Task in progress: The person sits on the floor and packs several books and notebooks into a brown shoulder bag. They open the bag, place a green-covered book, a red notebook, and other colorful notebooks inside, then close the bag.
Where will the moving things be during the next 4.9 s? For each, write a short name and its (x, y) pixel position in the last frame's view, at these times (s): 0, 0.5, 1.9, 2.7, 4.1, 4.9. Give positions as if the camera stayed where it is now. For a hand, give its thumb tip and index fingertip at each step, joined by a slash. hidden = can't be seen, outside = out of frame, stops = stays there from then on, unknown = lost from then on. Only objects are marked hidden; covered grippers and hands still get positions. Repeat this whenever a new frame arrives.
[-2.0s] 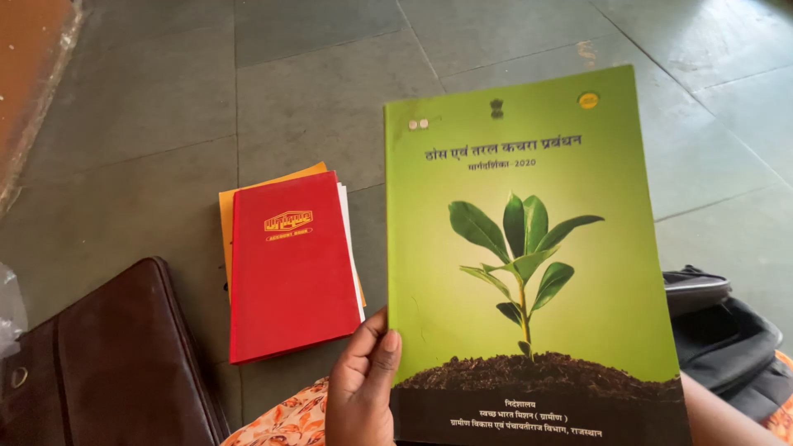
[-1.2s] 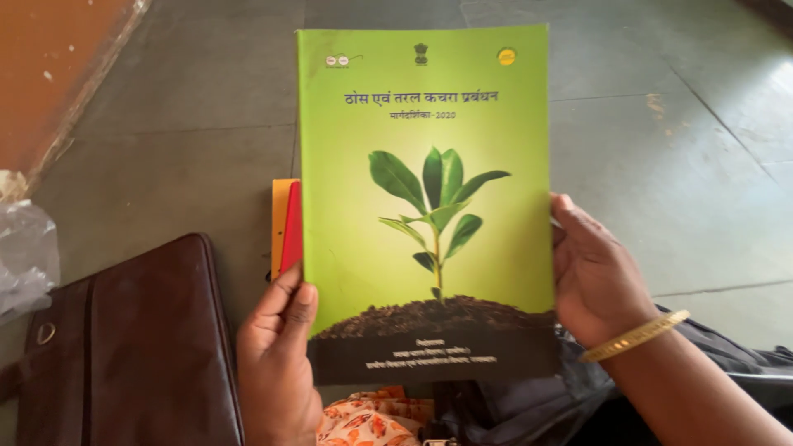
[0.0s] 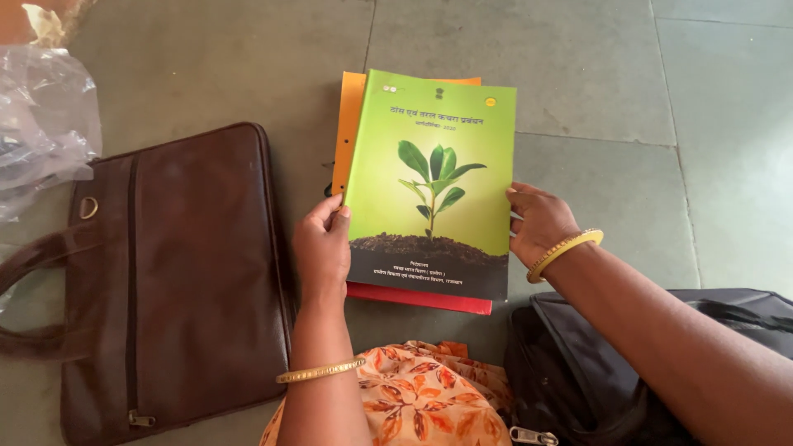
green book with plant cover: (429, 188) (423, 191) (493, 223) stops
black fabric bag with white lettering: (607, 378) (607, 378) outside outside outside outside
left hand: (347, 209)/(344, 198) (342, 213)/(335, 203) outside/(707, 395) outside/(632, 411) outside/(767, 263) (775, 324)/outside
right hand: (510, 189)/(495, 185) (489, 191)/(477, 192) outside outside outside (779, 365)/(785, 356)

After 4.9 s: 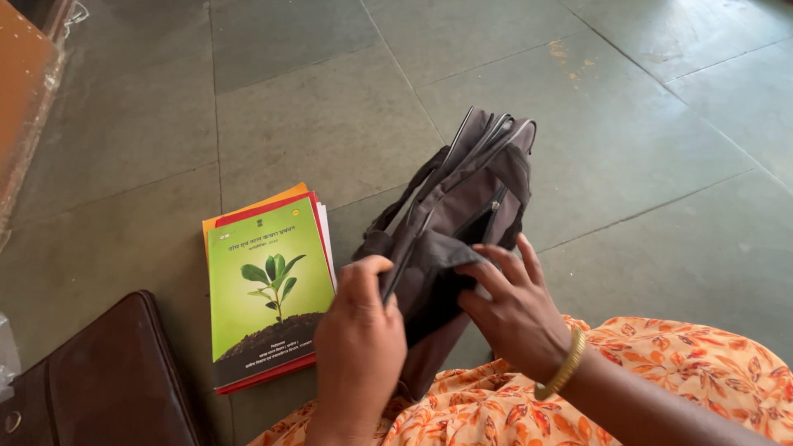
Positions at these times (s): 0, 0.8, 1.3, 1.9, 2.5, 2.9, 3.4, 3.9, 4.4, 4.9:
black fabric bag with white lettering: (452, 235) (461, 256) (459, 252) (465, 219) (453, 252) (448, 268) (437, 254) (440, 252) (451, 265) (449, 276)
left hand: (392, 296)/(384, 268) (453, 354)/(461, 314) (447, 350)/(457, 307) (489, 293)/(497, 261) (399, 299)/(404, 301) (386, 310)/(402, 314) (397, 302)/(406, 312) (391, 303)/(406, 310) (382, 303)/(400, 314) (352, 319)/(349, 308)
right hand: (472, 312)/(467, 304) (516, 368)/(509, 356) (487, 382)/(482, 336) (472, 351)/(488, 294) (525, 301)/(512, 260) (565, 268)/(542, 241) (541, 281)/(544, 216) (527, 308)/(480, 292) (511, 365)/(475, 310) (503, 362)/(468, 295)

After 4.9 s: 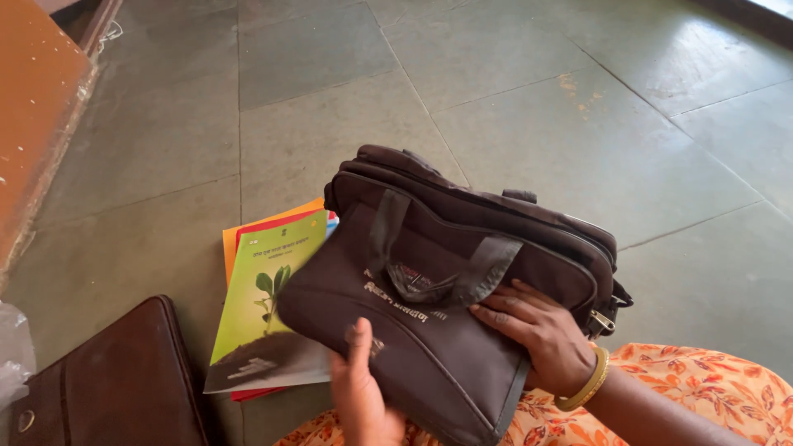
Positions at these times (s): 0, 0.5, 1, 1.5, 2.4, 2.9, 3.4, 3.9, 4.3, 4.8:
black fabric bag with white lettering: (456, 285) (466, 254) (464, 256) (456, 254) (454, 254) (448, 273) (458, 279) (447, 255) (448, 254) (445, 265)
left hand: (362, 322)/(358, 313) (420, 238)/(431, 233) (398, 288)/(402, 284) (391, 251)/(382, 243) (401, 267)/(394, 247) (418, 328)/(402, 299) (372, 323)/(361, 316) (408, 307)/(374, 315) (448, 287)/(413, 278) (431, 301)/(416, 304)
right hand: (505, 371)/(473, 303) (520, 283)/(514, 266) (498, 297)/(501, 288) (497, 292)/(501, 279) (504, 291)/(507, 281) (497, 341)/(465, 304) (498, 374)/(473, 296) (522, 279)/(552, 216) (521, 305)/(545, 242) (526, 286)/(541, 265)

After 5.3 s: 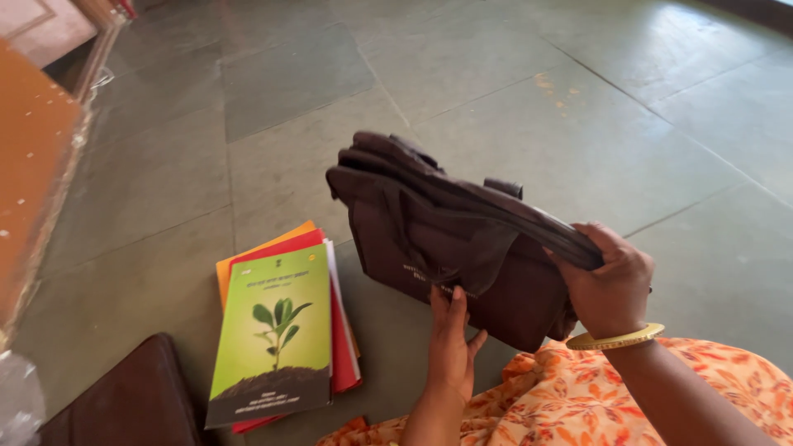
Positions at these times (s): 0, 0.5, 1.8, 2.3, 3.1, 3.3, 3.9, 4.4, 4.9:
black fabric bag with white lettering: (458, 242) (603, 187) outside outside outside outside outside outside outside
left hand: (458, 287)/(436, 281) (604, 247)/(558, 240) outside outside outside outside outside outside outside/(789, 205)
right hand: (552, 244)/(566, 231) (715, 224)/(737, 216) outside outside outside outside outside outside outside

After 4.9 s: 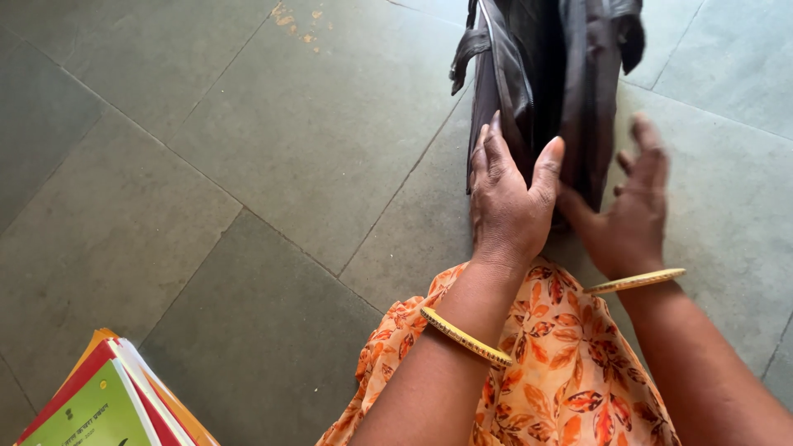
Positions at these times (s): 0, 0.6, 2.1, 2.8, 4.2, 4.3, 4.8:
black fabric bag with white lettering: (545, 87) (504, 74) (257, 294) stops
left hand: (561, 146)/(490, 115) (597, 168)/(535, 108) (457, 229)/(424, 176) outside outside outside outside
right hand: (550, 191)/(646, 121) (570, 110)/(591, 83) (442, 191)/(436, 143) outside outside outside outside

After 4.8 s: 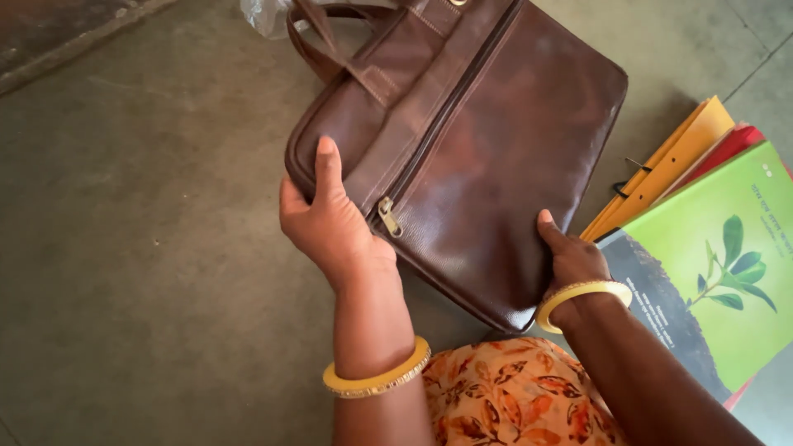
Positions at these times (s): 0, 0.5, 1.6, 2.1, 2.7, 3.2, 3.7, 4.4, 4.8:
brown leather shoulder bag: (465, 155) (562, 151) hidden outside outside outside outside outside outside
left hand: (323, 140)/(320, 140) (528, 110)/(472, 64) unknown
right hand: (548, 210)/(533, 232) (577, 215)/(543, 218) outside outside outside outside outside outside outside

